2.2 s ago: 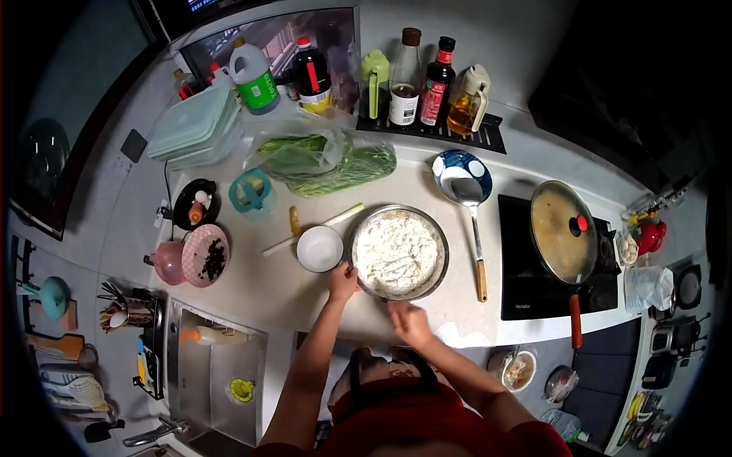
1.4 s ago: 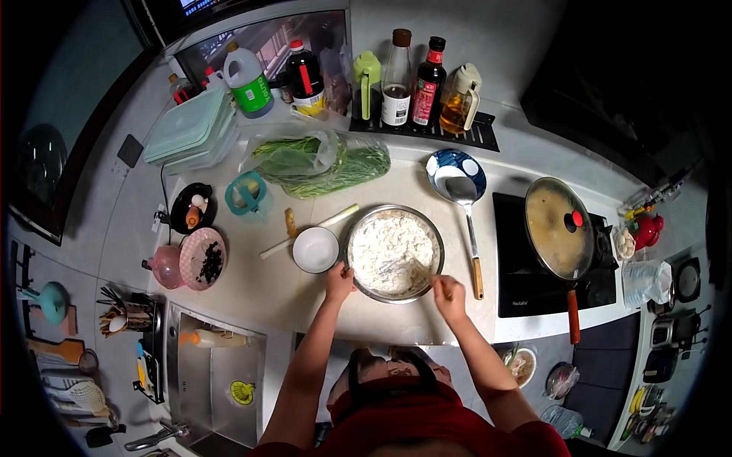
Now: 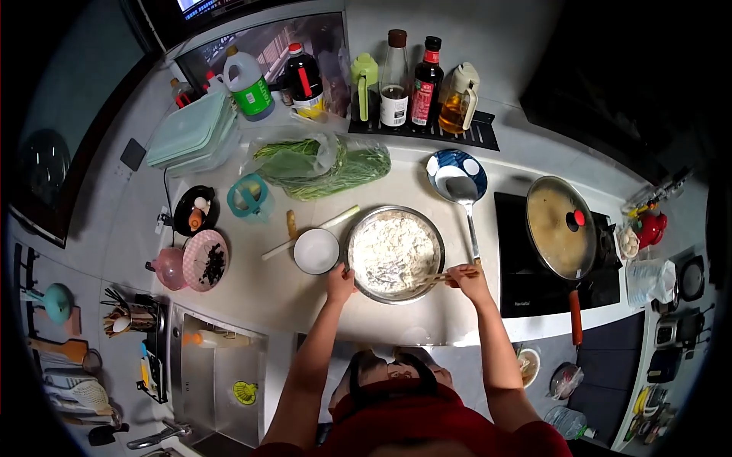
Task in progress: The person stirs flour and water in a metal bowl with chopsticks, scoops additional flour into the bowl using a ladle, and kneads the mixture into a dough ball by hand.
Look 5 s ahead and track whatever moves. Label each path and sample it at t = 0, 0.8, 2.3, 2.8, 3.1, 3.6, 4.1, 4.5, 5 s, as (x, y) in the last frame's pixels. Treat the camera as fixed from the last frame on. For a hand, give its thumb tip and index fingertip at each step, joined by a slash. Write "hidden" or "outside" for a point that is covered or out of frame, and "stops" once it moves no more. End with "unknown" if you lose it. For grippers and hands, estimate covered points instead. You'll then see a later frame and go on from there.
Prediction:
wooden chopsticks: (440, 276) (429, 267) (392, 256) (408, 271) (397, 254) (429, 251) (437, 266) (406, 297) (430, 289)
right hand: (451, 271)/(446, 274) (432, 269)/(429, 269) (402, 269)/(399, 261) (416, 279)/(414, 273) (404, 264)/(401, 259) (436, 248)/(434, 243) (444, 268)/(442, 264) (415, 309)/(413, 304) (440, 291)/(437, 289)

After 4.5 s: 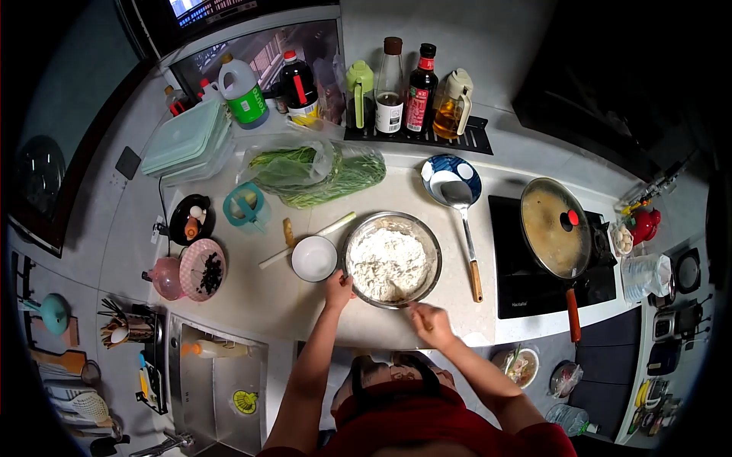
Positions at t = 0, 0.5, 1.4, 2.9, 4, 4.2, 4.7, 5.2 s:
wooden chopsticks: (406, 302) (429, 293) (402, 292) (404, 270) (374, 270) (419, 277) (392, 263) (423, 275)
left hand: (352, 277)/(351, 278) (350, 277)/(351, 278) (315, 269)/(315, 262) (311, 271)/(308, 263) (347, 286)/(347, 279) (347, 286)/(340, 275) (347, 286)/(335, 269) (347, 288)/(335, 271)
right hand: (415, 313)/(413, 308) (439, 294)/(436, 293) (403, 302)/(400, 297) (410, 273)/(407, 272) (383, 277)/(382, 273) (427, 282)/(426, 280) (395, 267)/(394, 265) (428, 281)/(427, 275)

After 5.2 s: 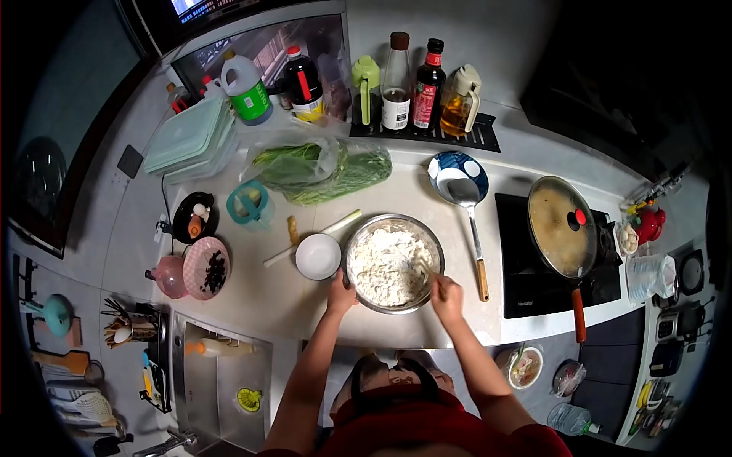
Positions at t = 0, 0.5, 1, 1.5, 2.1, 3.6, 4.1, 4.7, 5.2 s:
wooden chopsticks: (430, 274) (429, 271) (403, 280) (401, 284) (423, 259) (393, 261) (412, 257) (412, 301) (411, 265)
right hand: (435, 281)/(434, 274) (438, 276)/(434, 274) (409, 284)/(406, 282) (405, 293)/(404, 290) (430, 264)/(426, 262) (396, 273)/(396, 272) (417, 265)/(414, 258) (418, 310)/(415, 306) (416, 271)/(414, 268)

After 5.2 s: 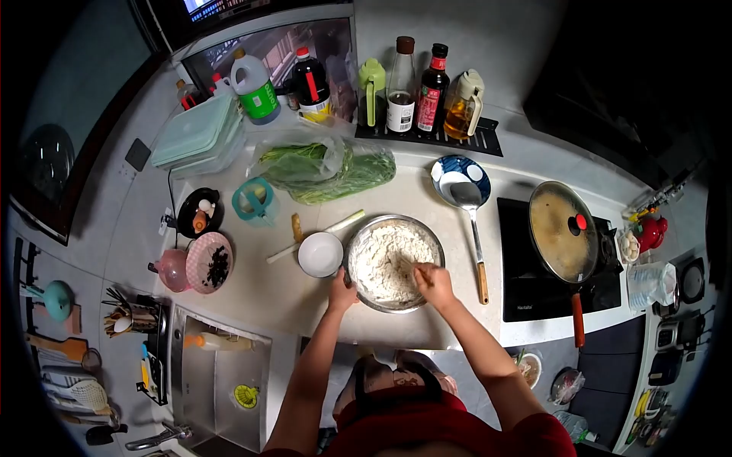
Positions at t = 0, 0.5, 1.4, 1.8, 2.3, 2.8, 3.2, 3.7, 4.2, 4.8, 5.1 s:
wooden chopsticks: (412, 265) (436, 273) (433, 282) (411, 308) stops
left hand: (355, 284)/(343, 266) (354, 284)/(343, 267) (354, 284)/(344, 267) (366, 290)/(351, 273) (522, 336)/(532, 330) (599, 377)/(604, 373) (642, 328)/(642, 325) (664, 289)/(664, 280) (659, 293)/(661, 278) (659, 296)/(661, 283) (660, 298)/(660, 285)
right hand: (417, 270)/(415, 267) (438, 274)/(437, 271) (439, 285)/(437, 285) (416, 319)/(408, 310) (527, 353)/(532, 341) (602, 386)/(605, 378) (644, 342)/(645, 338) (665, 290)/(663, 290) (662, 293)/(661, 293) (662, 305)/(659, 307) (662, 310)/(659, 311)

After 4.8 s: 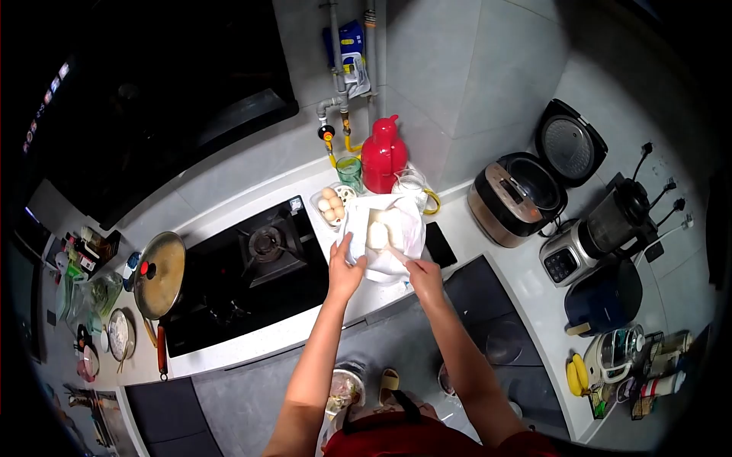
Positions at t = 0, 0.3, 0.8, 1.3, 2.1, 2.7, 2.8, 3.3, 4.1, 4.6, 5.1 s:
pale pink ladle: (383, 240) (388, 244) (398, 240) (293, 285) (125, 407) (101, 344) (108, 345) (105, 339) (185, 348) (350, 304) hidden
left hand: (362, 260)/(349, 235) (367, 261)/(351, 240) (358, 265)/(342, 246) (288, 312)/(279, 295) (155, 427)/(148, 418) (120, 394)/(116, 389) (120, 392)/(116, 386) (118, 382)/(115, 376) (195, 371)/(193, 358) (310, 353)/(317, 337) (308, 299)/(316, 284)
right hand: (407, 263)/(406, 267) (410, 272)/(410, 275) (427, 268)/(423, 270) (342, 307)/(338, 314) (137, 402)/(140, 406) (111, 348)/(113, 348) (118, 348)/(117, 345) (115, 349)/(117, 347) (200, 393)/(204, 384) (341, 350)/(345, 335) (339, 287)/(365, 283)

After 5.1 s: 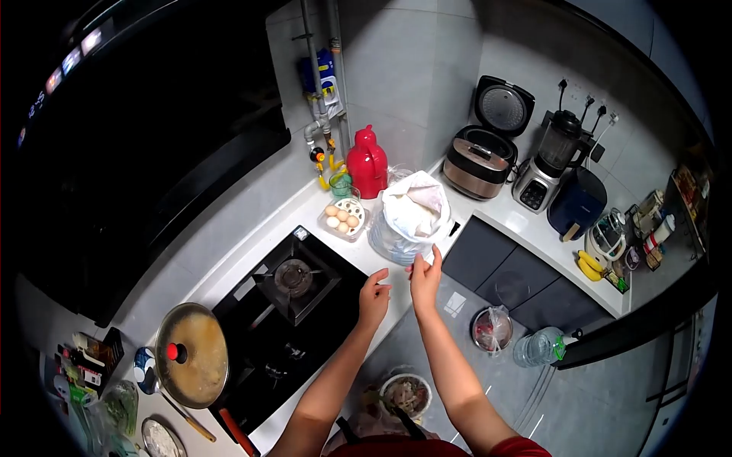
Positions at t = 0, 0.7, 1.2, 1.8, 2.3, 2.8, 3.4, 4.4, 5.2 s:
wooden chopsticks: outside outside outside outside outside outside (166, 454) outside outside
small white bowl: outside outside outside outside outside outside (131, 454) stops
left hand: (386, 287)/(387, 270) outside outside outside outside outside outside/(132, 455) stops
right hand: (416, 256)/(429, 247) outside outside outside (160, 456)/(163, 456) (157, 452)/(162, 455) (157, 453)/(160, 452) outside outside

